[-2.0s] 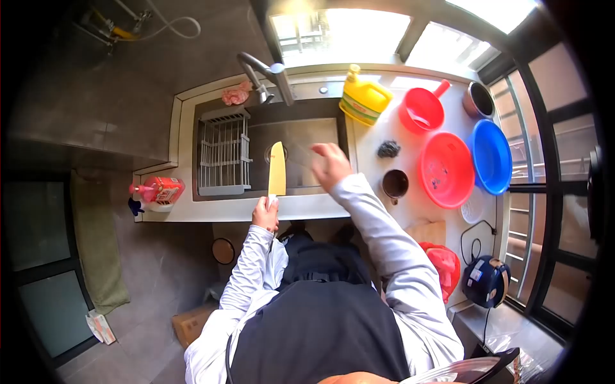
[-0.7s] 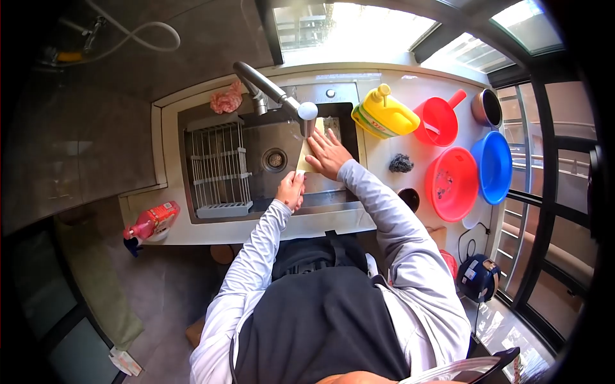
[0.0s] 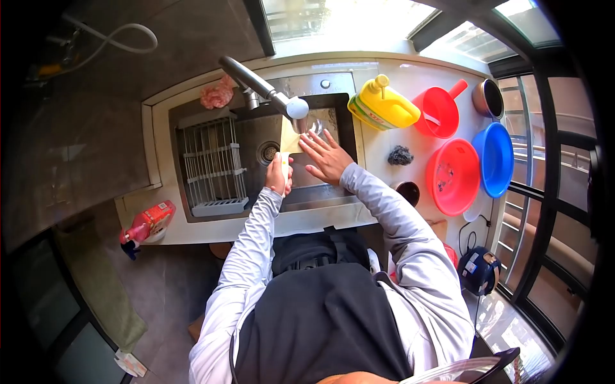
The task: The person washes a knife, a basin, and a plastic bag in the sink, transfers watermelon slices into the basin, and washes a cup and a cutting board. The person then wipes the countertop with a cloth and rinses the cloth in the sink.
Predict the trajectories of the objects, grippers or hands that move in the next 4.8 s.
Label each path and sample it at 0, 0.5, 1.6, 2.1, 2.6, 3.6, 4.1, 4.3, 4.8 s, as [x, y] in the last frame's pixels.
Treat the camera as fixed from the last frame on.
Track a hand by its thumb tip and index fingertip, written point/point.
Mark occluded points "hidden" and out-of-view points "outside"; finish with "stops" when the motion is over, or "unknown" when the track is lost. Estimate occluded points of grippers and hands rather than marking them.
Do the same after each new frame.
yellow kitchen knife: [289, 142] [290, 145] [303, 138] [310, 130] [300, 132] [297, 124] [290, 146] [285, 148] [285, 148]
left hand: [273, 153]/[291, 161] [270, 156]/[289, 167] [302, 168]/[294, 161] [298, 165]/[292, 160] [300, 164]/[291, 157] [299, 158]/[301, 147] [293, 176]/[296, 170] [284, 175]/[293, 172] [273, 173]/[276, 168]
right hand: [309, 167]/[302, 140] [308, 150]/[303, 128] [301, 168]/[301, 141] [295, 166]/[290, 145] [301, 169]/[294, 151] [300, 169]/[294, 146] [300, 157]/[298, 135] [292, 172]/[288, 146] [318, 145]/[322, 127]

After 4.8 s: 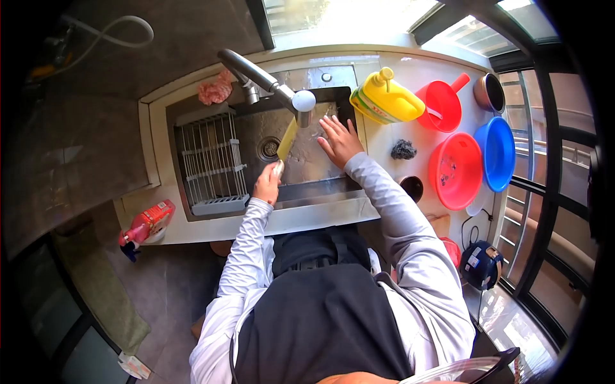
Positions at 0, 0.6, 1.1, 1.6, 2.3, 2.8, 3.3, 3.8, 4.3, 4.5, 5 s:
yellow kitchen knife: [286, 143] [300, 151] [274, 151] [261, 166] [246, 182] [255, 172] [264, 157] [418, 189] [504, 156] [500, 152] [496, 151]
left hand: [274, 169]/[277, 163] [290, 176]/[290, 170] [267, 181]/[258, 173] [251, 189]/[247, 192] [238, 209]/[237, 213] [242, 191]/[236, 194] [252, 174]/[252, 181] [400, 251]/[401, 220] [399, 231]/[398, 213] [397, 227]/[393, 210] [399, 225]/[395, 207]
right hand: [321, 140]/[324, 122] [307, 157]/[303, 130] [327, 159]/[326, 147] [305, 182]/[301, 173] [242, 119]/[262, 95] [236, 138]/[242, 113] [313, 236]/[307, 228] [404, 221]/[399, 219] [500, 168]/[501, 172] [496, 163]/[497, 166] [494, 162]/[497, 163]

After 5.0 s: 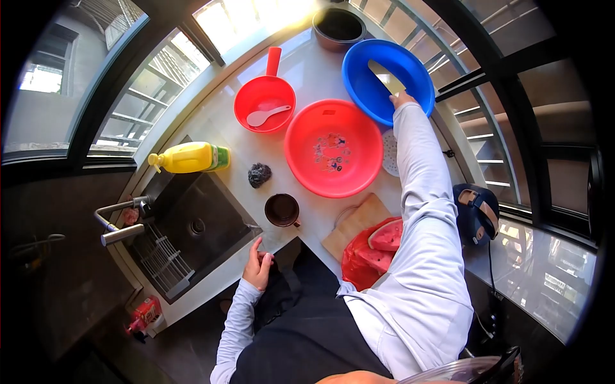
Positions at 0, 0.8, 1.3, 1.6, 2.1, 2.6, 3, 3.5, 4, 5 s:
red plastic basin with cartoon print: [333, 149] [333, 149] [333, 149] [333, 149] [333, 149] [333, 149] [333, 149] [339, 151] [318, 227] [203, 221]
left hand: [267, 256]/[260, 239] [271, 257]/[263, 241] [258, 259]/[261, 250] [266, 270]/[271, 261] [273, 267]/[279, 259] [286, 243]/[291, 234] [311, 225]/[313, 215] [307, 156]/[298, 153] [270, 237]/[272, 230] [195, 251]/[197, 247]
right hand: [393, 96]/[401, 92] [399, 99]/[404, 91] [391, 179]/[394, 179] [335, 277]/[339, 271] [323, 334]/[332, 327] [360, 346]/[366, 339] [380, 343]/[387, 337] [374, 325]/[382, 317] [378, 303]/[381, 294] [141, 218]/[139, 203]

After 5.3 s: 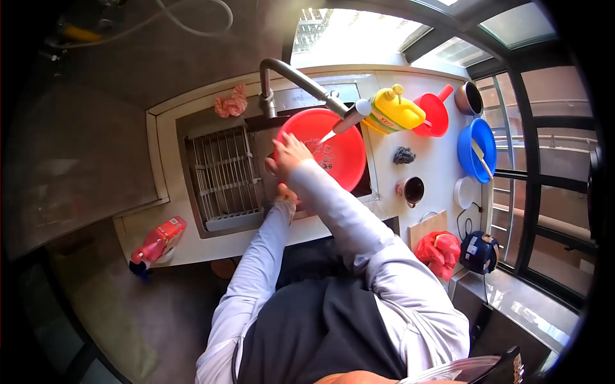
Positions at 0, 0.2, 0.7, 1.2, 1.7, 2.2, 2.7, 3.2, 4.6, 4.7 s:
red plastic basin with cartoon print: [323, 153] [324, 153] [320, 148] [322, 154] [318, 164] [305, 161] [322, 167] [308, 166] [301, 160] [299, 158]
left hand: [294, 179]/[291, 177] [300, 180]/[301, 179] [297, 178]/[298, 176] [300, 181]/[303, 178] [310, 197]/[311, 195] [294, 190]/[294, 189] [306, 199]/[305, 199] [292, 194]/[290, 192] [292, 193]/[290, 190] [289, 192]/[286, 190]
right hand: [270, 162]/[278, 138] [322, 153]/[335, 141] [309, 179]/[323, 167] [290, 166]/[287, 168] [315, 159]/[325, 140] [292, 182]/[291, 192] [294, 148]/[310, 142] [305, 193]/[308, 195] [306, 173]/[314, 157] [308, 173]/[314, 156]

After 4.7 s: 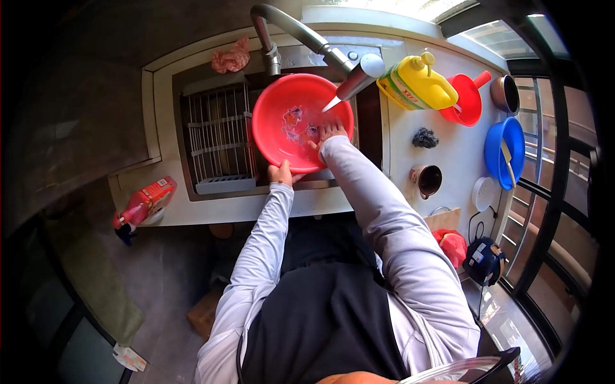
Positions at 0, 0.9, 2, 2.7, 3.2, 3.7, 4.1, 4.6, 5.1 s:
red plastic basin with cartoon print: [302, 124] [286, 127] [309, 137] [310, 122] [317, 126] [319, 124] [323, 128] [326, 127] [329, 128]
left hand: [286, 160]/[284, 157] [266, 159]/[247, 137] [294, 169]/[291, 164] [297, 153]/[296, 152] [303, 162]/[305, 159] [299, 152]/[299, 151] [308, 163]/[309, 160] [303, 156]/[300, 151] [313, 160]/[314, 156]
right hand: [311, 141]/[321, 123] [333, 157]/[328, 145] [348, 144]/[356, 126] [270, 128]/[270, 132] [317, 129]/[331, 109] [285, 137]/[283, 146] [316, 120]/[334, 110] [283, 122]/[285, 139] [320, 113]/[338, 95]

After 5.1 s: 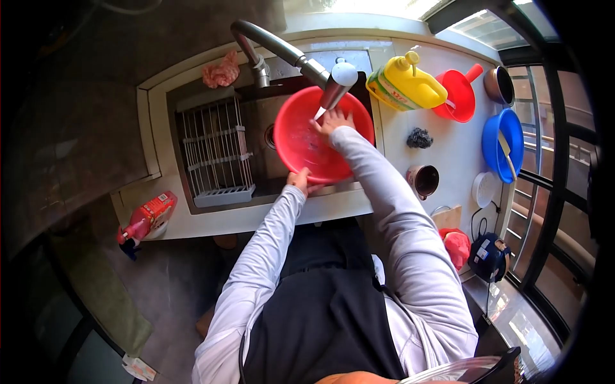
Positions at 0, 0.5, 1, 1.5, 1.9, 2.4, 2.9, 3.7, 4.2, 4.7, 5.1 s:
red plastic basin with cartoon print: [322, 135] [320, 139] [274, 140] [278, 146] [302, 154] [297, 150] [307, 162] [378, 207] [384, 251] [405, 256] [440, 226]
left hand: [308, 168]/[308, 164] [300, 169]/[293, 161] [266, 169]/[242, 148] [267, 167]/[251, 141] [265, 158]/[281, 144] [250, 161]/[253, 139] [272, 186]/[265, 168] [336, 242]/[337, 228] [349, 258]/[346, 257] [380, 263]/[378, 258] [412, 249]/[414, 237]
right hand: [312, 121]/[328, 102] [280, 151]/[293, 158] [257, 92]/[264, 88] [259, 67]/[260, 72] [295, 207]/[294, 175] [371, 254]/[369, 238] [408, 283]/[406, 270] [404, 284]/[411, 265] [388, 310]/[393, 298] [421, 302]/[421, 296] [435, 277]/[435, 271]

